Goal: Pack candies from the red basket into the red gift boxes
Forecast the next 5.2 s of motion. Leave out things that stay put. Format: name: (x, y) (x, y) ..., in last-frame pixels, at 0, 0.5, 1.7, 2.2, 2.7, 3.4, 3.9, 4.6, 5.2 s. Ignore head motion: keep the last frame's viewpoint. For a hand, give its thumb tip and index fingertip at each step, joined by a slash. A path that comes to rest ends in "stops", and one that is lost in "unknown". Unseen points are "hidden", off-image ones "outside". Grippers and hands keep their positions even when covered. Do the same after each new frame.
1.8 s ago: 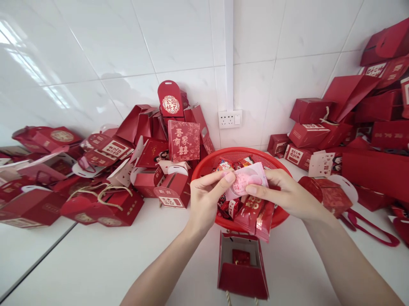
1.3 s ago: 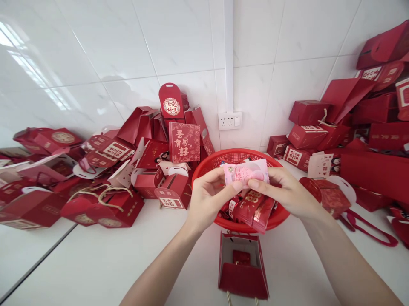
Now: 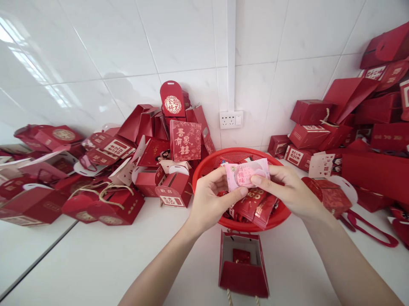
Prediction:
pink candy packet: (247, 175) (249, 177) (249, 178) (250, 178) (247, 178) (248, 181) (247, 181) (247, 186) (247, 187)
red snack packet with gold lettering: (257, 207) (262, 207) (269, 212) (268, 212) (264, 212) (259, 215) stops
left hand: (253, 191)/(246, 173) (253, 191)/(246, 174) (254, 195)/(249, 179) (254, 194)/(249, 179) (253, 197)/(249, 177) (255, 196)/(252, 185) (255, 193)/(251, 186) (254, 192)/(250, 189) (248, 180)/(245, 193)
right hand: (250, 176)/(249, 186) (252, 181)/(242, 178) (254, 184)/(247, 188) (254, 183)/(245, 185) (252, 186)/(244, 182) (247, 188)/(245, 190) (247, 188)/(244, 193) (246, 184)/(249, 194) (247, 186)/(252, 196)

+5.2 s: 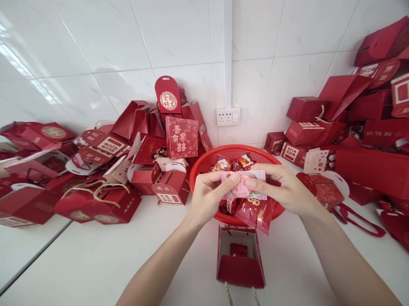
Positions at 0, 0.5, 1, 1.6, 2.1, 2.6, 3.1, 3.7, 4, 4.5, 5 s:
pink candy packet: (243, 183) (244, 183) (250, 174) (247, 171) (244, 174) (245, 185) (244, 183) (242, 181) (242, 181) (242, 181) (246, 177)
red snack packet with gold lettering: (255, 212) (254, 213) (258, 208) (262, 209) (273, 206) (268, 206) (269, 206) (272, 215) (272, 215) (271, 215) hidden
left hand: (244, 176)/(242, 189) (242, 175)/(244, 187) (252, 189)/(251, 177) (249, 188)/(246, 178) (235, 171)/(240, 171) (239, 172)/(240, 182) (237, 171)/(239, 177) (234, 170)/(236, 174) (235, 170)/(237, 175) (235, 170)/(237, 178) (241, 185)/(239, 168)
right hand: (243, 181)/(249, 191) (239, 193)/(244, 195) (247, 180)/(245, 183) (248, 183)/(247, 189) (256, 178)/(256, 191) (254, 174)/(262, 189) (255, 178)/(264, 192) (252, 188)/(254, 201) (252, 188)/(254, 201) (252, 188)/(254, 200) (265, 167)/(247, 162)

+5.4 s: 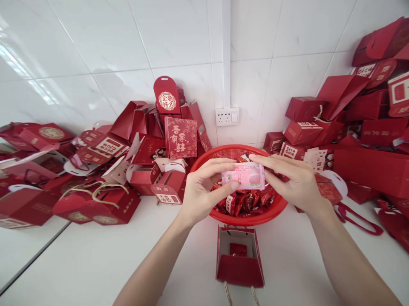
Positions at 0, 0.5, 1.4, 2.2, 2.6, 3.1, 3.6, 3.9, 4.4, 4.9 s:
left hand: (240, 187)/(240, 169) (240, 187)/(240, 169) (240, 189)/(235, 162) (239, 189)/(233, 159) (239, 188)/(234, 159) (239, 187)/(234, 158) (238, 187)/(235, 158) (238, 187)/(234, 156) stops

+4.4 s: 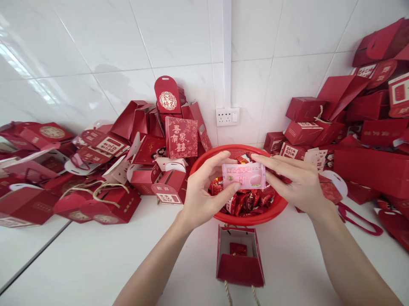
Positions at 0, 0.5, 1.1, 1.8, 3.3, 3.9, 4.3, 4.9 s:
pink candy packet: (244, 176) (244, 176) (247, 182) (244, 245) hidden hidden (213, 223) (217, 192)
red snack packet with gold lettering: hidden hidden (271, 200) (267, 202) (265, 216) (246, 224) (260, 241) (256, 207)
red gift box with gold emblem and rope handle: (240, 258) (240, 258) (240, 258) (240, 258) (231, 259) (231, 265) (213, 239) (220, 204)
left hand: (240, 187)/(234, 153) (239, 188)/(233, 153) (243, 185)/(248, 173) (236, 241)/(234, 249) (219, 236)/(224, 250) (216, 203)/(242, 209) (209, 185)/(229, 187) (206, 176)/(221, 174)
right hand: (265, 166)/(248, 160) (265, 166)/(248, 159) (259, 169)/(261, 183) (259, 181)/(255, 183) (273, 213)/(259, 203) (260, 219)/(241, 216) (271, 229)/(251, 229) (271, 201)/(256, 193)

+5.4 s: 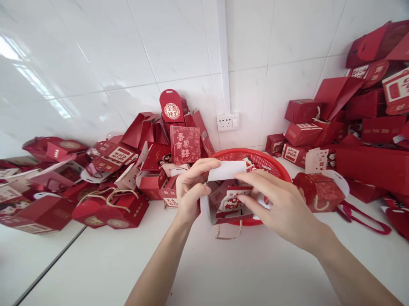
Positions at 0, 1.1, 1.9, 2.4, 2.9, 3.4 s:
red snack packet with gold lettering: (232, 201) (224, 183) hidden hidden hidden hidden
red gift box with gold emblem and rope handle: (229, 196) (223, 184) (229, 201) (228, 204) (229, 203) (221, 216)
left hand: (208, 190)/(220, 166) (190, 177)/(195, 153) (210, 177)/(215, 184) (226, 179)/(225, 169) (226, 178)/(234, 182) (241, 209)/(217, 198)
right hand: (243, 191)/(232, 181) (252, 211)/(255, 204) (238, 177)/(235, 164) (240, 172)/(233, 171) (243, 181)/(234, 172) (245, 210)/(231, 184)

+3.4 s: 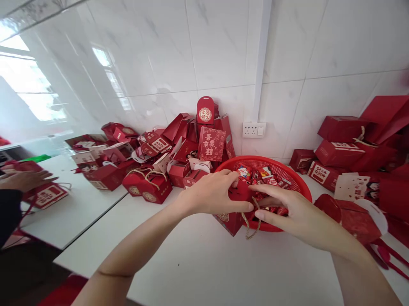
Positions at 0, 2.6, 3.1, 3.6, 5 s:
right hand: (254, 209)/(246, 185) (333, 279)/(319, 265) (326, 273)/(318, 274) (325, 270)/(321, 278) (338, 121)/(340, 122)

